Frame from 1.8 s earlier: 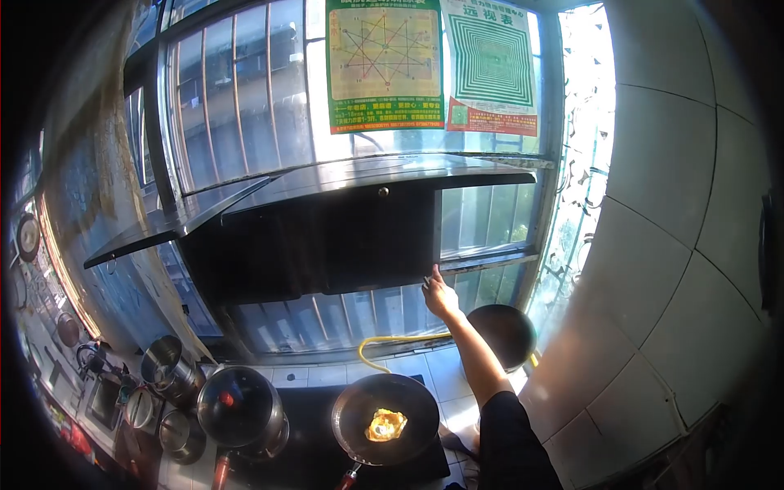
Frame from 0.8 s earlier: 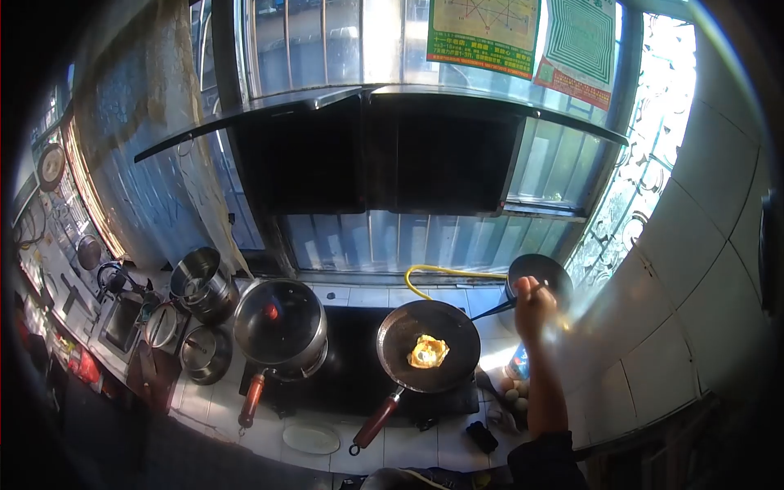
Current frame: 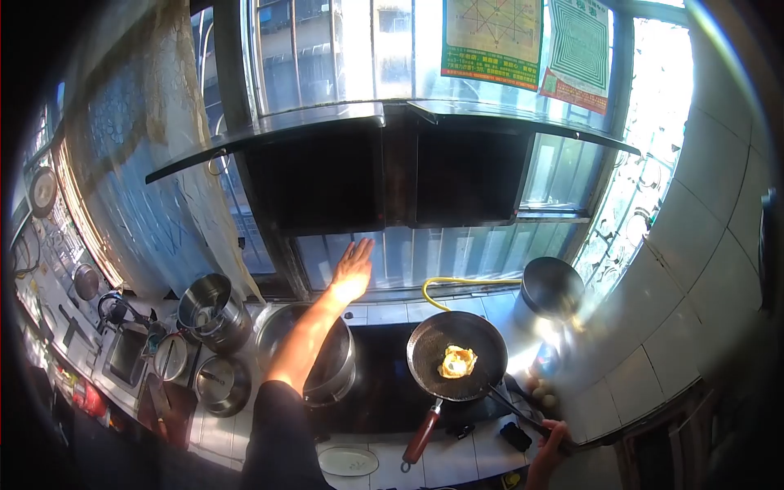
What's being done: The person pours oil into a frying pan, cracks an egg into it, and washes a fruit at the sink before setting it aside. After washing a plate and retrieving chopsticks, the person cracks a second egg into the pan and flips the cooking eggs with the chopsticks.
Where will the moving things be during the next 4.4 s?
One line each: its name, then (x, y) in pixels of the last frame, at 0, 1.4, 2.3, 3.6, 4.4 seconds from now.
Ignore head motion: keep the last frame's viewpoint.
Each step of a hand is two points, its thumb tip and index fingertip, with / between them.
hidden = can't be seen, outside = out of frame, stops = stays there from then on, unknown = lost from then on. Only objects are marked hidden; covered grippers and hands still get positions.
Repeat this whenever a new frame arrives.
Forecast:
pair of dark chopsticks: (527, 416) (526, 430) (511, 409) (502, 374) (500, 360)
left hand: (368, 273)/(365, 266) (406, 320)/(405, 306) (365, 474)/(354, 465) (377, 483)/(366, 473) (377, 478)/(366, 468)
right hand: (562, 425)/(543, 428) (558, 445)/(541, 446) (529, 418)/(519, 415) (520, 372)/(510, 371) (517, 359)/(508, 357)

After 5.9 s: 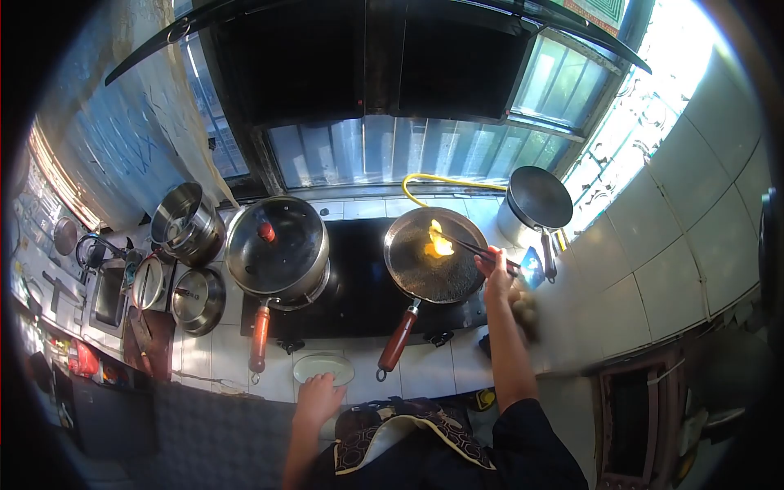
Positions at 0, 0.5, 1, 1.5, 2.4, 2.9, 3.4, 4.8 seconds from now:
frying pan with red wooden handle: (436, 256) (436, 256) (436, 256) (436, 256) (436, 256) (443, 252) (445, 250) (451, 244)
pair of dark chopsticks: (483, 254) (466, 265) (473, 261) (473, 260) (568, 325) hidden hidden (474, 302)
pale green-shelled egg: hidden hidden hidden hidden (542, 314) (530, 308) (520, 304) (449, 311)
left hand: (343, 389)/(332, 380) (338, 392)/(326, 384) (340, 392)/(327, 384) (340, 394)/(327, 386) (357, 372)/(357, 372) (422, 334)/(429, 331) (429, 339)/(431, 331) (459, 332)/(444, 288)
right hand: (502, 250)/(490, 249) (479, 254)/(473, 257) (485, 257)/(481, 255) (484, 255)/(480, 254) (565, 315)/(559, 317) (527, 317)/(532, 310) (517, 304)/(528, 299) (455, 317)/(460, 294)

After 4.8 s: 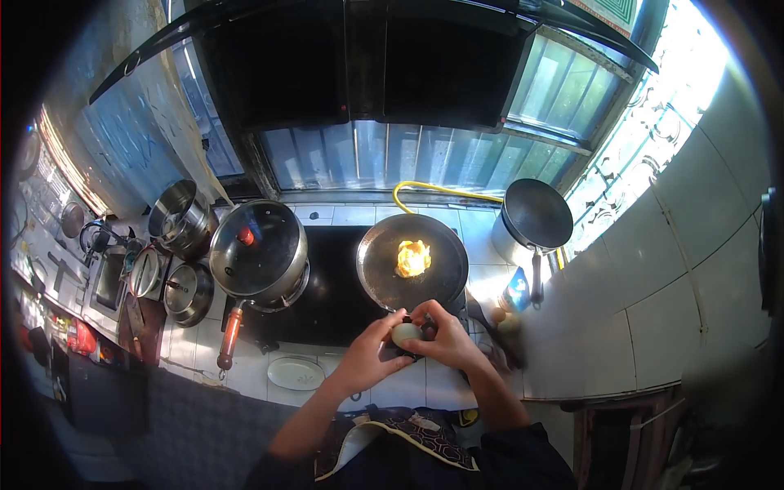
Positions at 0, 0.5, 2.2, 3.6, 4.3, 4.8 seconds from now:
pair of dark chopsticks: (431, 328) (471, 291) (449, 270) (473, 318) (460, 370) (478, 323)
pale green-shelled egg: (405, 334) (357, 358) hidden (359, 341) (414, 310) (416, 256)
left hand: (409, 359)/(398, 311) (368, 372)/(359, 345) unknown
right hand: (407, 343)/(418, 318) (494, 277)/(479, 281) (447, 267)/(446, 266) (456, 304)/(458, 293) (416, 323)/(418, 300) (421, 270)/(426, 254)

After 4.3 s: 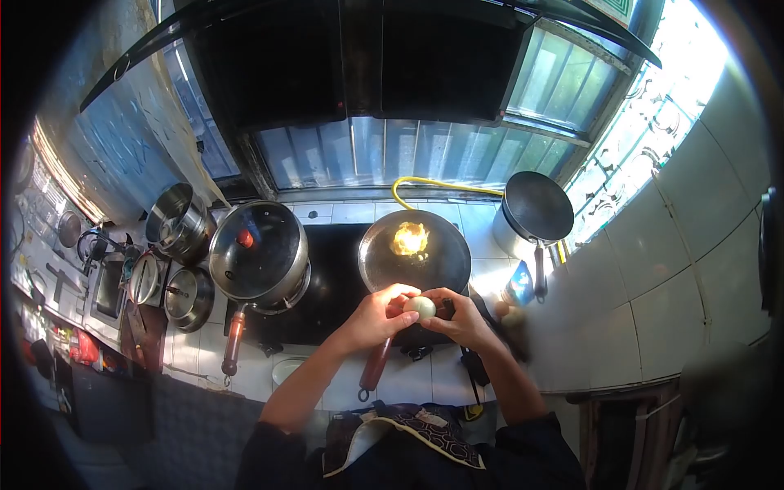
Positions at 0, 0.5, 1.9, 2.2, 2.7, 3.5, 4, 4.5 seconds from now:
pair of dark chopsticks: (468, 367) (484, 319) (497, 276) (498, 269) (483, 298) (453, 449) outside hidden
pale green-shelled egg: (420, 309) (419, 253) (419, 249) (416, 241) (413, 243) (469, 383) (380, 483) (194, 487)
left hand: (415, 317)/(416, 295) (422, 265)/(418, 245) (410, 253)/(419, 233) (406, 248)/(411, 240) (401, 244)/(405, 238) (463, 393)/(476, 372) (375, 483)/(381, 472) outside
right hand: (422, 322)/(423, 298) (425, 267)/(429, 251) (428, 251)/(427, 242) (424, 246)/(425, 238) (423, 250)/(426, 244) (466, 394)/(479, 378) (411, 484)/(417, 473) (300, 475)/(306, 474)

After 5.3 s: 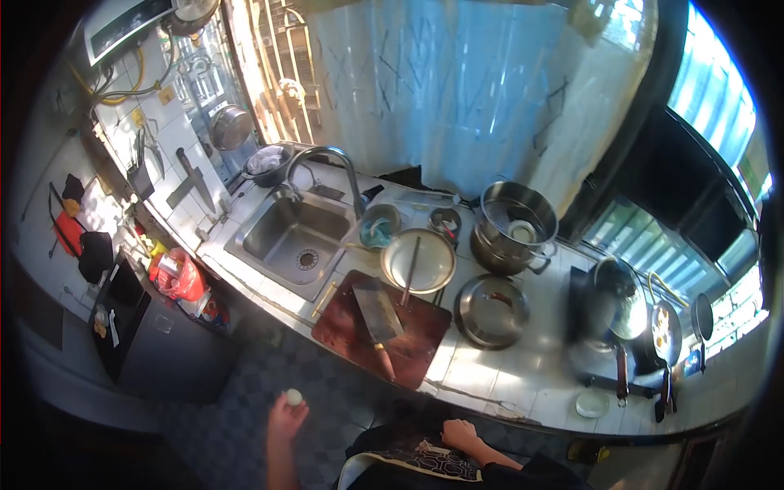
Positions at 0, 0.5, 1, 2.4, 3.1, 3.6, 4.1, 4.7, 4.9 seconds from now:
pair of dark chopsticks: hidden hidden hidden hidden outside (692, 391) (683, 359) stops
pale green-shelled egg: (293, 397) (169, 273) hidden hidden hidden hidden hidden hidden hidden
left hand: (281, 395)/(290, 394) (165, 269)/(166, 272) (251, 380)/(260, 379) outside (610, 481)/(604, 486) (653, 405)/(647, 412) (669, 390)/(664, 390) stops
right hand: (442, 435)/(448, 433) (394, 415)/(403, 426) (292, 418)/(296, 430) outside (659, 489)/(655, 489) (699, 403)/(696, 401) (688, 360)/(685, 359) stops

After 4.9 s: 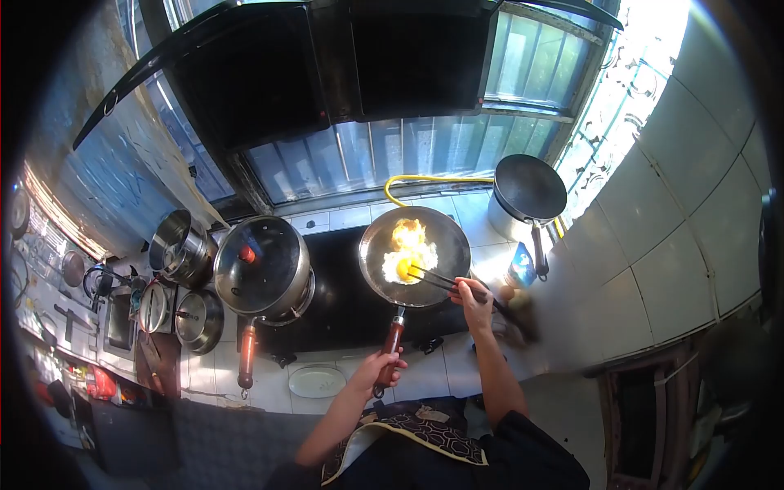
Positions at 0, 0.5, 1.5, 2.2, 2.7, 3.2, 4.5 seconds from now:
frying pan with red wooden handle: (414, 256) (415, 256) (425, 269) (425, 267) (425, 267) (424, 265) (421, 250)
pair of dark chopsticks: (447, 283) (459, 280) (475, 241) (470, 238) (469, 226) (473, 218) (484, 282)
browned fried egg: (409, 235) (409, 235) (425, 244) (421, 242) (419, 231) (423, 221) (449, 273)
left hand: (395, 356)/(400, 351) (395, 357)/(401, 351) (382, 377)/(380, 367) (390, 370)/(389, 361) (391, 370)/(390, 361) (392, 369)/(391, 360) (397, 348)/(395, 341)
right hand: (467, 280)/(461, 278) (475, 283)/(471, 279) (495, 235)/(493, 236) (493, 233)/(490, 235) (492, 223)/(489, 224) (499, 213)/(495, 213) (493, 275)/(489, 279)

